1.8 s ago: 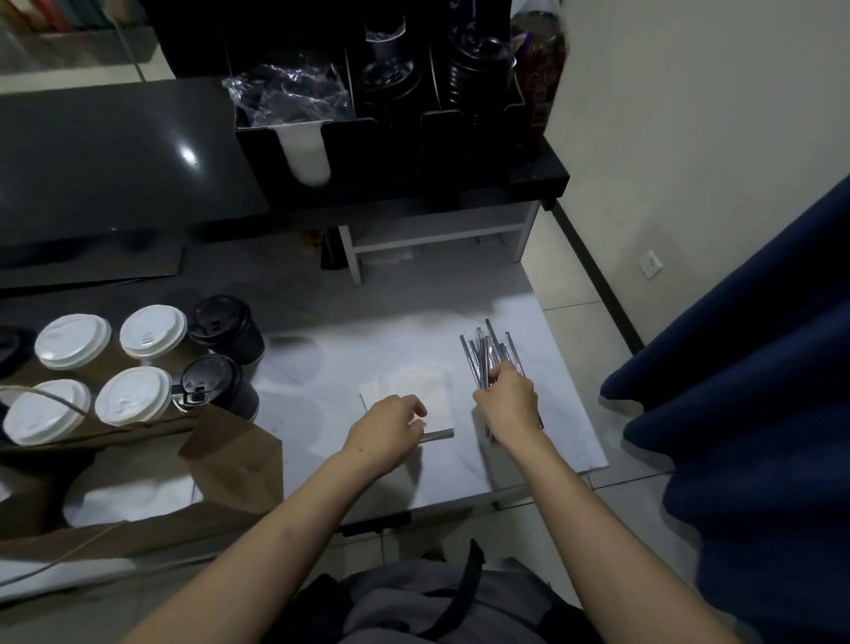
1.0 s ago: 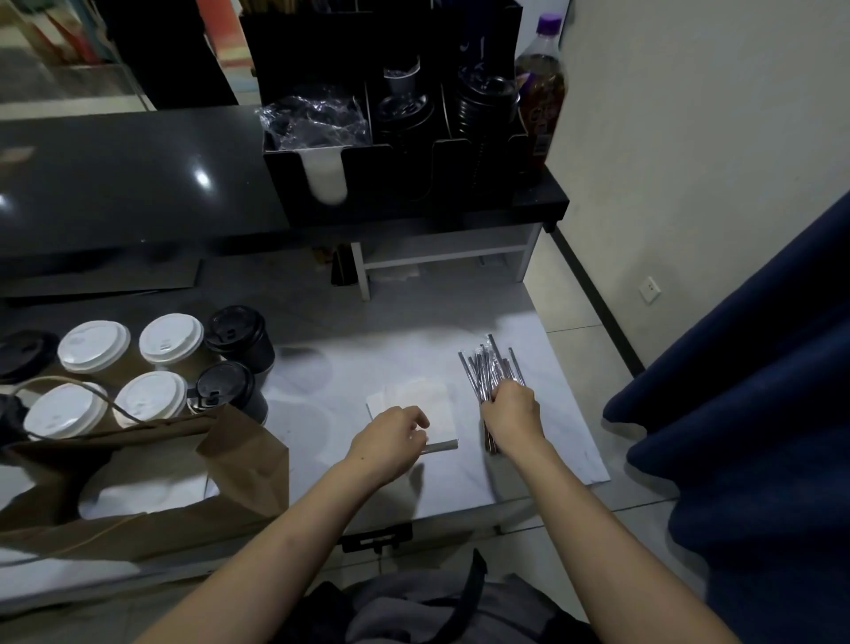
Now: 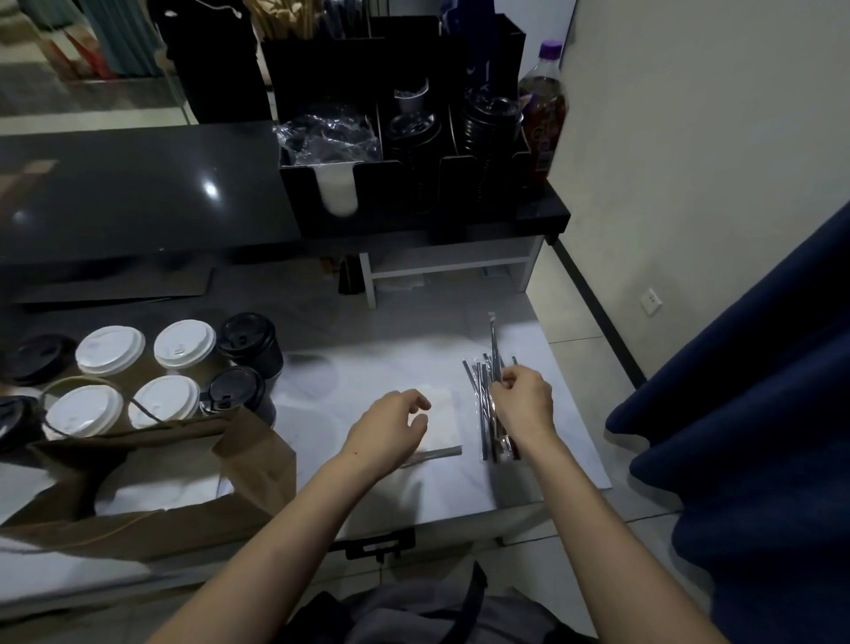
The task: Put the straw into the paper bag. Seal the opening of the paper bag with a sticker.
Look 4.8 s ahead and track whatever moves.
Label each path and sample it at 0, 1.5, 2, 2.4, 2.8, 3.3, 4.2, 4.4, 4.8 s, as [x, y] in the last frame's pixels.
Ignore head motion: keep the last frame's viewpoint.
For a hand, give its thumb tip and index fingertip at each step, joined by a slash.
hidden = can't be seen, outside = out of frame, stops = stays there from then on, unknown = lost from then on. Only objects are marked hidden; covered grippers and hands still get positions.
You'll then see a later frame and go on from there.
wrapped dark straw: [495, 361] [110, 403] [130, 435] [152, 475] [158, 494] stops
brown paper bag: [153, 483] [153, 483] [175, 493] [184, 492] [199, 486] [197, 491] [260, 476] stops
left hand: [421, 413]/[428, 406] [4, 466]/[25, 449] [64, 516]/[48, 416] [72, 513]/[36, 400] [74, 505]/[46, 405] [43, 480]/[35, 434] outside outside outside
right hand: [503, 392]/[498, 397] [83, 434]/[71, 436] [143, 459]/[120, 462] [156, 468]/[159, 450] [156, 441]/[148, 432] [143, 434]/[128, 426] outside outside outside

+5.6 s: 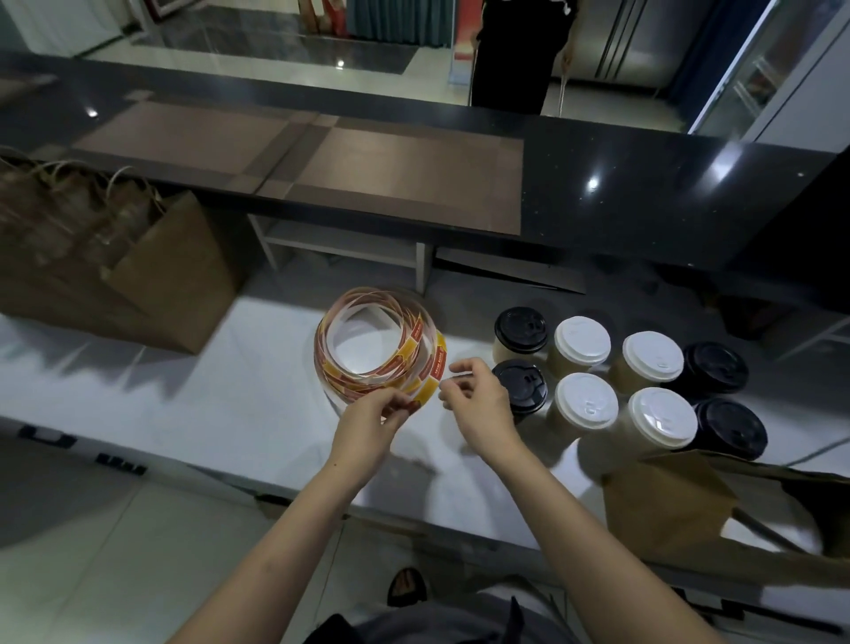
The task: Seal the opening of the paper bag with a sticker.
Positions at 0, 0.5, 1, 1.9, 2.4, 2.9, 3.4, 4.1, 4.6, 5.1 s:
red and yellow sticker: hidden [440, 357] [413, 392] [419, 419] [424, 418] [435, 398] [478, 389] [560, 376] [687, 390] [797, 431]
left hand: [408, 409]/[416, 404] [413, 415]/[417, 409] [394, 354]/[406, 369] [409, 381]/[417, 398] [415, 381]/[423, 403] [397, 384]/[409, 398] [393, 391]/[407, 404] [455, 376]/[467, 384] [624, 408]/[626, 421] [779, 524]/[732, 433]
right hand: [447, 380]/[449, 373] [446, 357]/[454, 347] [417, 396]/[417, 375] [418, 397]/[415, 389] [420, 399]/[427, 393] [461, 388]/[463, 388] [505, 384]/[509, 385] [590, 399]/[591, 392] [724, 433]/[729, 419] [838, 480]/outside

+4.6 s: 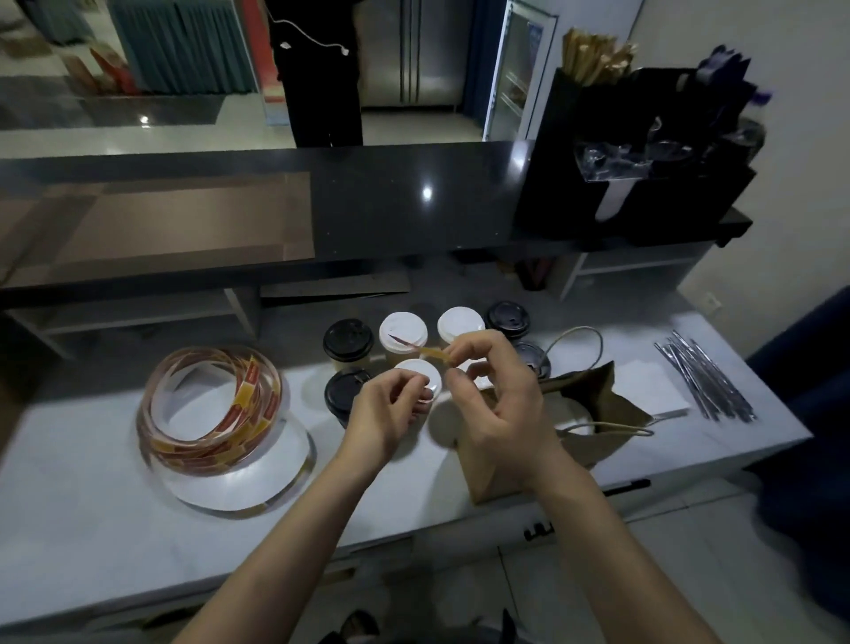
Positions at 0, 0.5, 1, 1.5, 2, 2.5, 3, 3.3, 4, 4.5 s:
brown paper bag: [558, 436] [558, 436] [544, 441] stops
red and yellow sticker: [420, 348] [491, 351] [515, 348] [501, 363] [500, 363] [512, 371] [532, 389] [520, 417] [515, 413] [508, 410]
left hand: [419, 378]/[426, 388] [530, 423]/[496, 368] [519, 447]/[492, 386] [507, 434]/[501, 415] [494, 431]/[493, 423] [489, 430]/[492, 425] [492, 428]/[501, 422] stops
right hand: [453, 371]/[451, 359] [525, 376]/[526, 359] [538, 395]/[541, 360] [522, 435]/[516, 376] [519, 426]/[514, 375] [517, 417]/[520, 377] [531, 388]/[552, 372] [520, 414]/[526, 393] [515, 421]/[518, 387] [513, 419]/[512, 410]

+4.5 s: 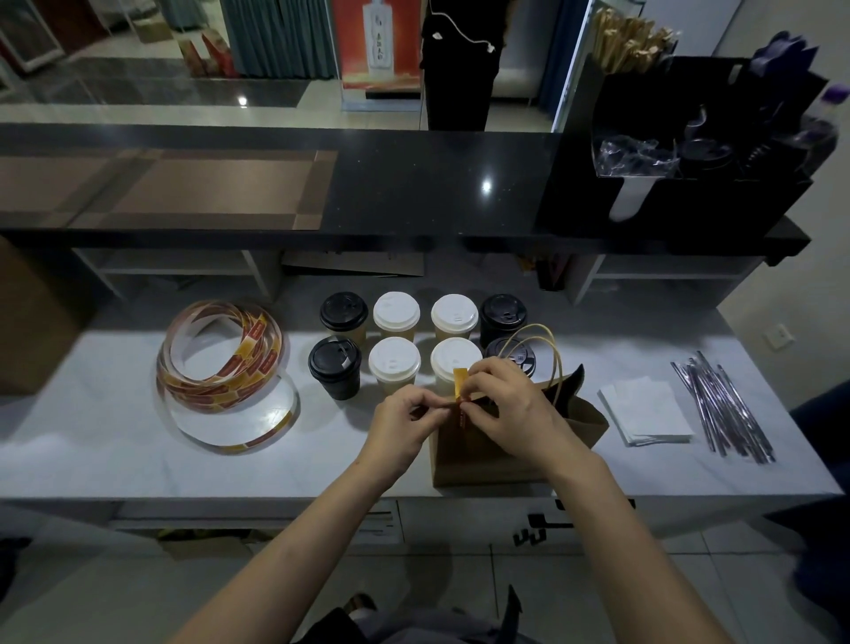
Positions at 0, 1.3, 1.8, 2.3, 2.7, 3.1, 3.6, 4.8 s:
coiled strip of red and yellow stickers: [224, 369] [224, 369] [224, 369] [224, 369] [224, 369] [223, 364] [211, 357] [199, 361]
red and yellow sticker: [461, 394] [463, 416] stops
red and yellow sticker: hidden hidden hidden hidden hidden hidden [255, 392] [219, 413]
left hand: [448, 413]/[451, 407] [422, 403]/[436, 393] [339, 385]/[347, 373] [278, 396]/[282, 393] [266, 423]/[266, 412] [261, 426]/[267, 425] [250, 408]/[252, 400] [209, 381]/[225, 398]
right hand: [465, 404]/[466, 395] [471, 375]/[464, 363] [389, 363]/[380, 352] [310, 377]/[304, 368] [285, 392]/[283, 389] [289, 400]/[288, 400] [267, 373]/[269, 367] [227, 400]/[220, 394]

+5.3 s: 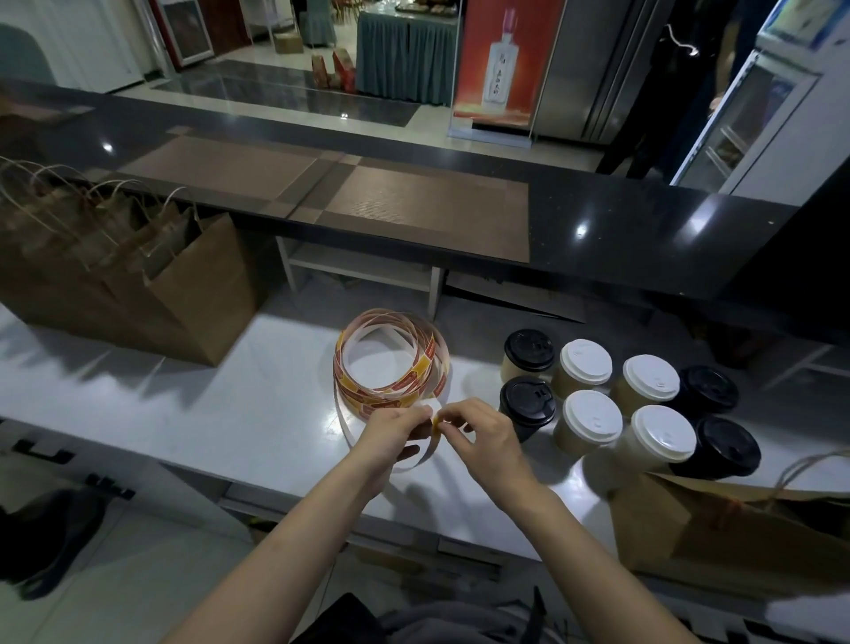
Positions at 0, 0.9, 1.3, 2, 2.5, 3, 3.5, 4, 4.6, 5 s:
brown paper bag: [733, 538] [733, 538] [733, 538] [733, 538] [733, 538] [733, 538] [746, 538] [729, 536] [712, 533] [702, 531]
red and yellow sticker: [433, 440] [437, 421] [464, 408] [496, 391] [589, 373] outside outside outside outside outside
left hand: [427, 406]/[442, 421] [419, 402]/[429, 413] [395, 405]/[406, 409] [419, 405]/[433, 414] [530, 405]/[542, 415] [760, 449]/[763, 458] outside/[821, 476] outside/[818, 472] [837, 519]/[833, 513] [831, 517]/[839, 520]
right hand: [441, 425]/[439, 416] [455, 410]/[455, 407] [486, 403]/[486, 404] [512, 404]/[510, 396] [620, 407]/[618, 393] outside outside outside outside outside

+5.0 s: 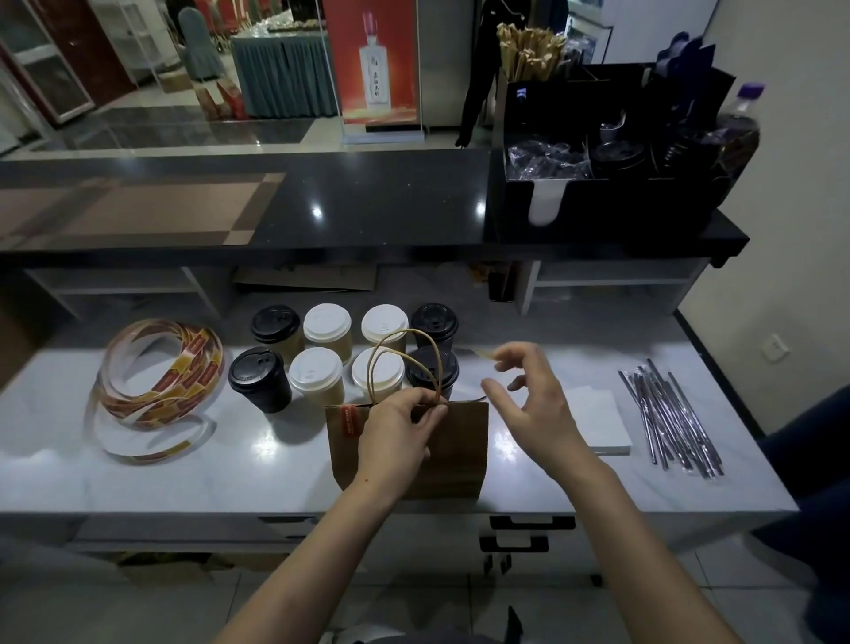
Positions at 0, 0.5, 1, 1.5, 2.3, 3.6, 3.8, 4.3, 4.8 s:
brown paper bag: [409, 449] [409, 449] [409, 450] [409, 450] [408, 450] [411, 449] [410, 450] [414, 453] [312, 394]
red and yellow sticker: [351, 420] [351, 420] [351, 420] [351, 420] [351, 420] [349, 421] [349, 421] [351, 421] [222, 362]
red and yellow sticker: [478, 353] [477, 383] [466, 402] [463, 400] [463, 417] [462, 414] [463, 413] [465, 412] [343, 334]
left hand: [442, 405]/[444, 405] [443, 403]/[445, 400] [445, 404]/[446, 402] [444, 405]/[444, 401] [446, 404]/[446, 404] [350, 406]/[344, 401] [342, 409]/[333, 392] [332, 417]/[337, 412] [186, 360]/[186, 344]
right hand: [485, 382]/[494, 358] [484, 373]/[495, 360] [470, 404]/[472, 387] [463, 407]/[461, 378] [464, 409]/[466, 407] [461, 418]/[465, 406] [464, 417]/[466, 406] [474, 410]/[470, 409] [352, 324]/[346, 324]

